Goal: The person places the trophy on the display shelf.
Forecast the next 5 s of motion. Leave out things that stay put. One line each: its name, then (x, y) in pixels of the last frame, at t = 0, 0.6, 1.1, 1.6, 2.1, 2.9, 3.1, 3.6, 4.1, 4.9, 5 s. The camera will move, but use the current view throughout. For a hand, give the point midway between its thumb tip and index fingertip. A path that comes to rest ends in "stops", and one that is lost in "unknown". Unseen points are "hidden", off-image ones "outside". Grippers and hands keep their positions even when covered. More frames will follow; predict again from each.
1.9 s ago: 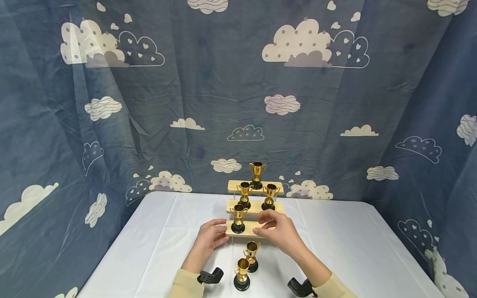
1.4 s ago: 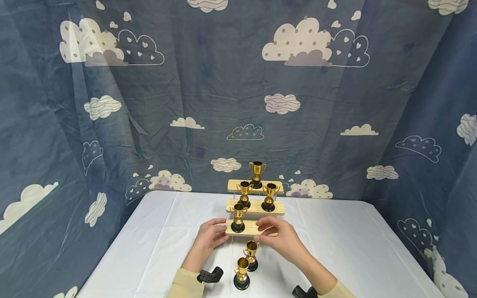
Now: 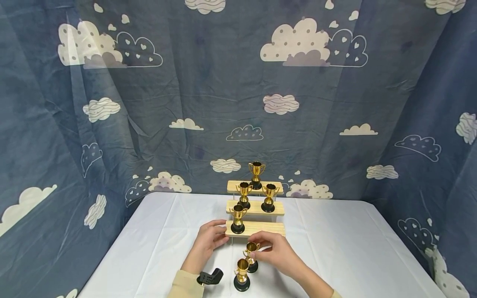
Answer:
small gold trophy with black base: (252, 257) (252, 257) (253, 257) (254, 256) (256, 253) (258, 246) (259, 244) (260, 240) (260, 235) (261, 229) (261, 228)
right hand: (255, 245) (254, 246) (255, 246) (258, 244) (261, 241) (264, 233) (264, 231) (265, 227) (266, 224) (267, 216) (267, 216)

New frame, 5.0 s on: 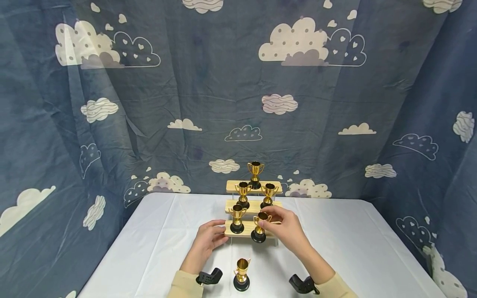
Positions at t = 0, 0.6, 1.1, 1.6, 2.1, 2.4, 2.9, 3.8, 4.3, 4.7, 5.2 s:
small gold trophy with black base: (260, 228) (261, 223) (259, 221) stops
right hand: (266, 216) (266, 211) (265, 208) (263, 208) (261, 208) (261, 208) (261, 208) (267, 206) (272, 205) (273, 209) (269, 217)

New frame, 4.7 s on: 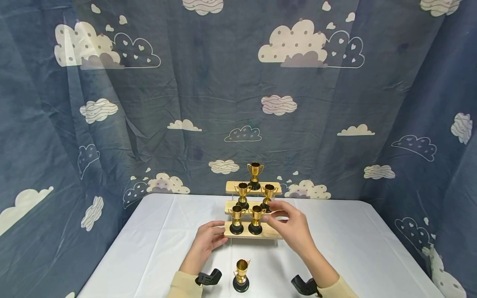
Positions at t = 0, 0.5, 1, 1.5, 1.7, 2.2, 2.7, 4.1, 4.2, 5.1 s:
small gold trophy with black base: (241, 276) (241, 276) (241, 276) (241, 276) (241, 276) (241, 276) (241, 277) (243, 264) (243, 262) (254, 252)
right hand: (273, 210) (269, 218) (260, 228) (250, 246) (247, 253) (244, 265) (245, 266) (245, 254) (247, 253) (257, 241)

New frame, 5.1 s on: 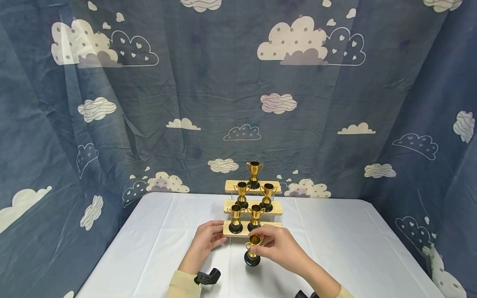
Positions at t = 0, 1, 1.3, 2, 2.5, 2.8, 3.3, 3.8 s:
small gold trophy with black base: (253, 251) (271, 241) (275, 234) (277, 224) (276, 221) stops
right hand: (256, 241) (274, 230) (278, 223) (281, 214) (281, 210) stops

